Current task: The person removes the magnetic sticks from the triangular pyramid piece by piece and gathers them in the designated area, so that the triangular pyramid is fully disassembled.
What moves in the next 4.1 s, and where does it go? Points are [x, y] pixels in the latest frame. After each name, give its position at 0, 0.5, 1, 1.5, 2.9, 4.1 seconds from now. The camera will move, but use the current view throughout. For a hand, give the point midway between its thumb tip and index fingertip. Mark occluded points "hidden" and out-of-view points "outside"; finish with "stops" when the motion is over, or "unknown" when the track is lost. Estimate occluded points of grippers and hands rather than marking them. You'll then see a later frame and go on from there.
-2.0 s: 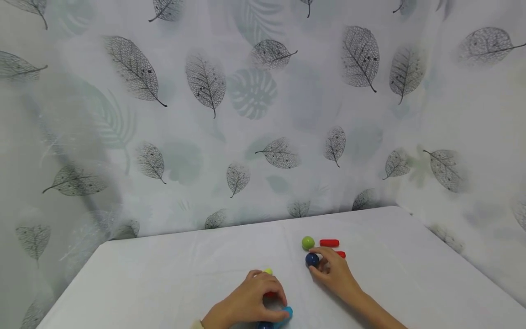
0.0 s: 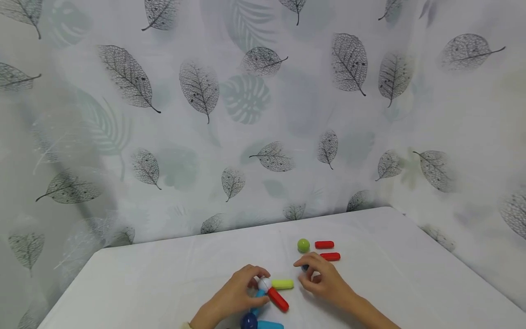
yellow magnetic stick: [283, 284] [286, 288] [288, 291] [290, 291] [326, 278] [336, 271]
right hand: [299, 273] [293, 288] [288, 292] [291, 291] [327, 279] [339, 268]

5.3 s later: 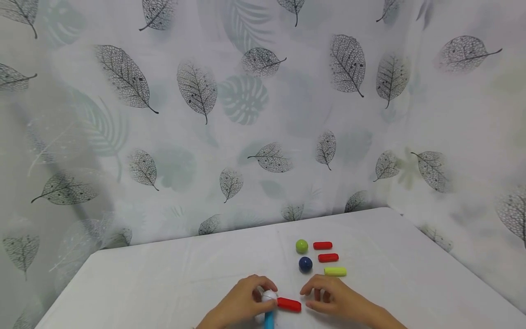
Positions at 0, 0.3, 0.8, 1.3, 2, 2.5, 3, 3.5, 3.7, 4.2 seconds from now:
red magnetic stick: [288, 304] [289, 305] [298, 305] [301, 306] [300, 307] [308, 305] [326, 298] [336, 289] stops
light blue magnetic stick: [270, 319] [269, 317] [282, 321] stops
white magnetic ball: [270, 298] [269, 299] [278, 306] stops
left hand: [278, 298] [274, 298] [283, 305] stops
right hand: [306, 300] [303, 301] [300, 301] [300, 306] [301, 306] [309, 305] [328, 301] [339, 293] [340, 291] [341, 289]

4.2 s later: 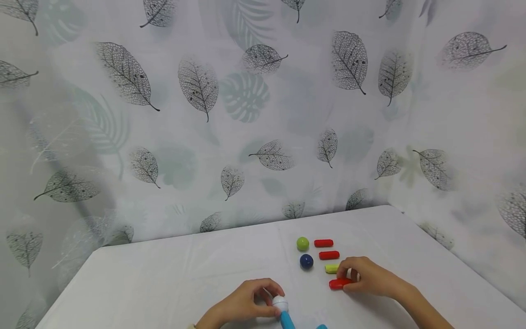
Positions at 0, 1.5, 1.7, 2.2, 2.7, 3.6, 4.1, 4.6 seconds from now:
light blue magnetic stick: [321, 327] [311, 316] [310, 316] [312, 317] [318, 317] [342, 306] [347, 304] [347, 302]
light blue magnetic stick: [287, 320] [287, 317] [286, 316] [287, 316] [286, 316] [285, 316] [285, 316] [279, 308]
left hand: [284, 303] [301, 328] [301, 328] [301, 328] [299, 328] [298, 326] [298, 326] [293, 314]
right hand: [343, 286] [314, 316] [308, 320] [308, 321] [315, 318] [337, 308] [343, 306] [342, 305]

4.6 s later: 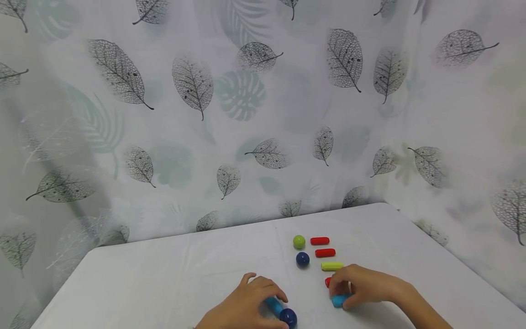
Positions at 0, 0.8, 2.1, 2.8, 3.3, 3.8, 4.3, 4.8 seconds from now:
light blue magnetic stick: [275, 306] [278, 309] [281, 314] stops
dark blue magnetic ball: [288, 318] [298, 310] [302, 312] [304, 313] [305, 314] [310, 295] [311, 285] [309, 280]
left hand: [289, 312] [282, 310] [292, 317] [298, 315] stops
right hand: [337, 302] [330, 302] [338, 302] [303, 314] [302, 318] [308, 300] [311, 288] [310, 283]

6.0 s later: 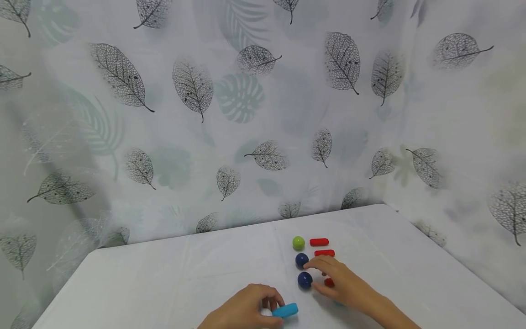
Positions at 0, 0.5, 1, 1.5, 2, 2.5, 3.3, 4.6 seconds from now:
light blue magnetic stick: [285, 311] [290, 314] [294, 324] [294, 325] [308, 328] [332, 326] [353, 319] [354, 318]
white magnetic ball: [266, 313] [271, 317] [273, 324] [273, 322] [273, 322] [273, 322] [278, 320] [306, 308]
left hand: [286, 317] [292, 319] [282, 327] [283, 327] [283, 328] [283, 327] [286, 321] [313, 309]
right hand: [309, 278] [297, 317] [298, 325] [294, 328] outside outside [353, 326] [357, 323]

